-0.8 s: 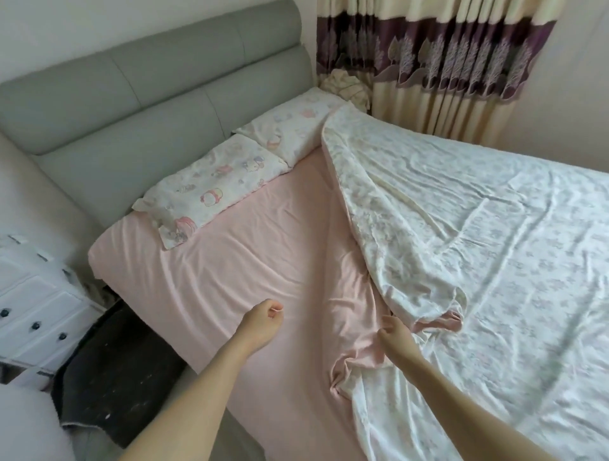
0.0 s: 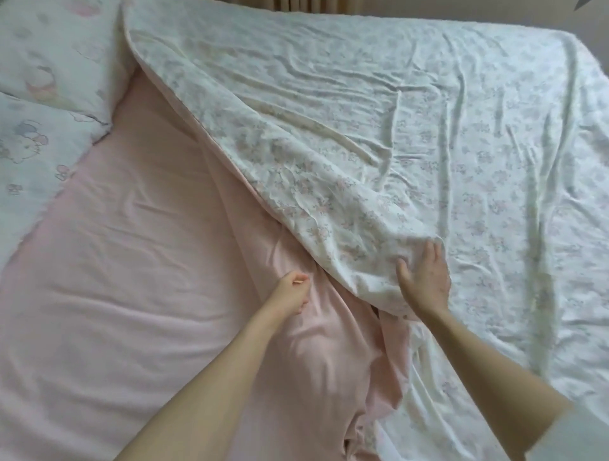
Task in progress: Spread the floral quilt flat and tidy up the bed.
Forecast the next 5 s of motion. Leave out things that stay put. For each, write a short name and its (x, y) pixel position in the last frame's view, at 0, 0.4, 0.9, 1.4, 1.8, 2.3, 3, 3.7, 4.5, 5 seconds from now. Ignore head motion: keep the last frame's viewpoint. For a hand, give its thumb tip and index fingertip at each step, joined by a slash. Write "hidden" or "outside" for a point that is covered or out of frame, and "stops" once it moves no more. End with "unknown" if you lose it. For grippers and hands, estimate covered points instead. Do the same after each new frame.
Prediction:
white floral quilt: (419, 181) (412, 174) (414, 177) (260, 244) (123, 255) (111, 230) (97, 293) (177, 327) (211, 368) (203, 369)
left hand: (307, 281)/(310, 278) (330, 259)/(317, 259) (262, 249)/(253, 257) outside outside outside outside outside outside outside
right hand: (398, 257)/(424, 239) (388, 244)/(388, 245) (346, 259)/(351, 252) (123, 372)/(144, 351) (31, 416)/(60, 378) (34, 372)/(50, 340) (10, 454)/(33, 417) outside outside outside

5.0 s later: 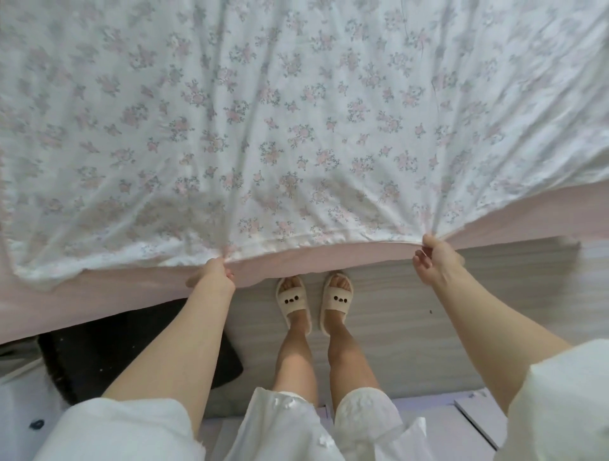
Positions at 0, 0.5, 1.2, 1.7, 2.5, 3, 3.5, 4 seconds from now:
white floral quilt: (295, 119) (370, 85) (542, 48) outside outside outside outside outside
left hand: (221, 259)/(218, 264) (328, 211)/(308, 186) (527, 185)/(517, 171) outside outside outside outside outside
right hand: (418, 238)/(420, 242) (492, 215)/(484, 218) (600, 198)/(596, 192) outside outside outside outside outside

